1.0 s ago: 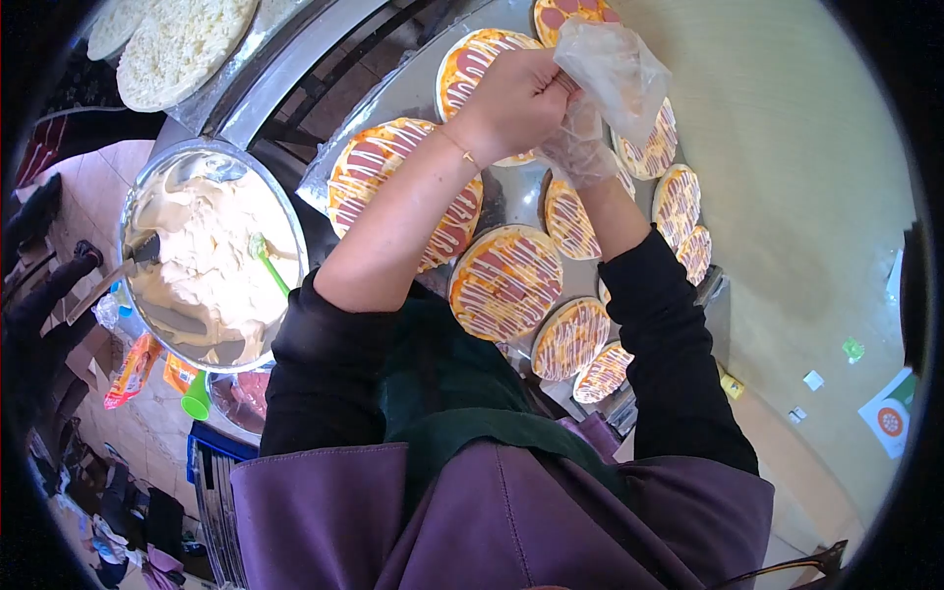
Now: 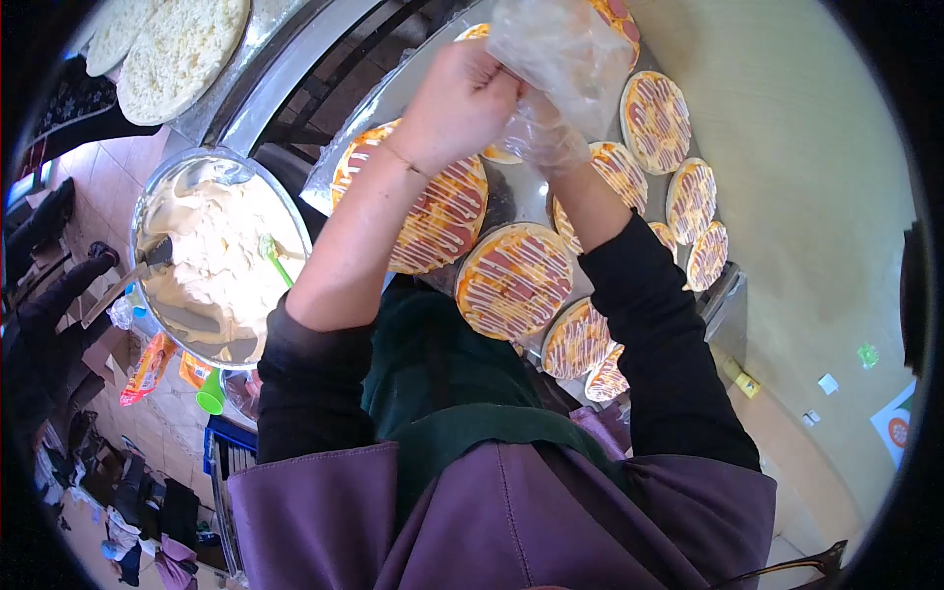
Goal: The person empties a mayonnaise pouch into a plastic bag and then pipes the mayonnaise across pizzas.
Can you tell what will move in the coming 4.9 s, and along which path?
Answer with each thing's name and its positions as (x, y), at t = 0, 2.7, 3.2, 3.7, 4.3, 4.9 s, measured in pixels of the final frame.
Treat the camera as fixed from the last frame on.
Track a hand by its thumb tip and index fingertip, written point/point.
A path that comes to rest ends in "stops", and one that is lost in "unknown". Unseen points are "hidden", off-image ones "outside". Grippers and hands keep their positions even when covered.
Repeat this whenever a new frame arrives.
clear plastic piping bag of mayonnaise: (555, 62) hidden (743, 48) hidden hidden hidden

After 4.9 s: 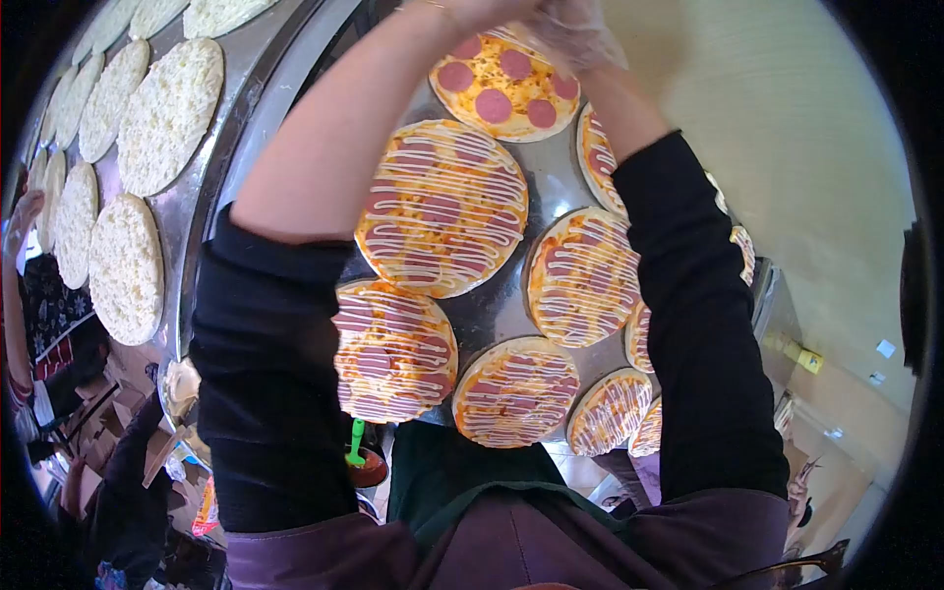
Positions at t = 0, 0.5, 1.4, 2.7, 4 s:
clear plastic piping bag of mayonnaise: hidden (682, 23) (671, 21) (655, 23) (633, 30)
left hand: outside outside outside/(611, 10) (591, 6)/(602, 13) outside/(575, 8)
right hand: outside outside (576, 10)/outside (540, 30)/outside (530, 1)/outside

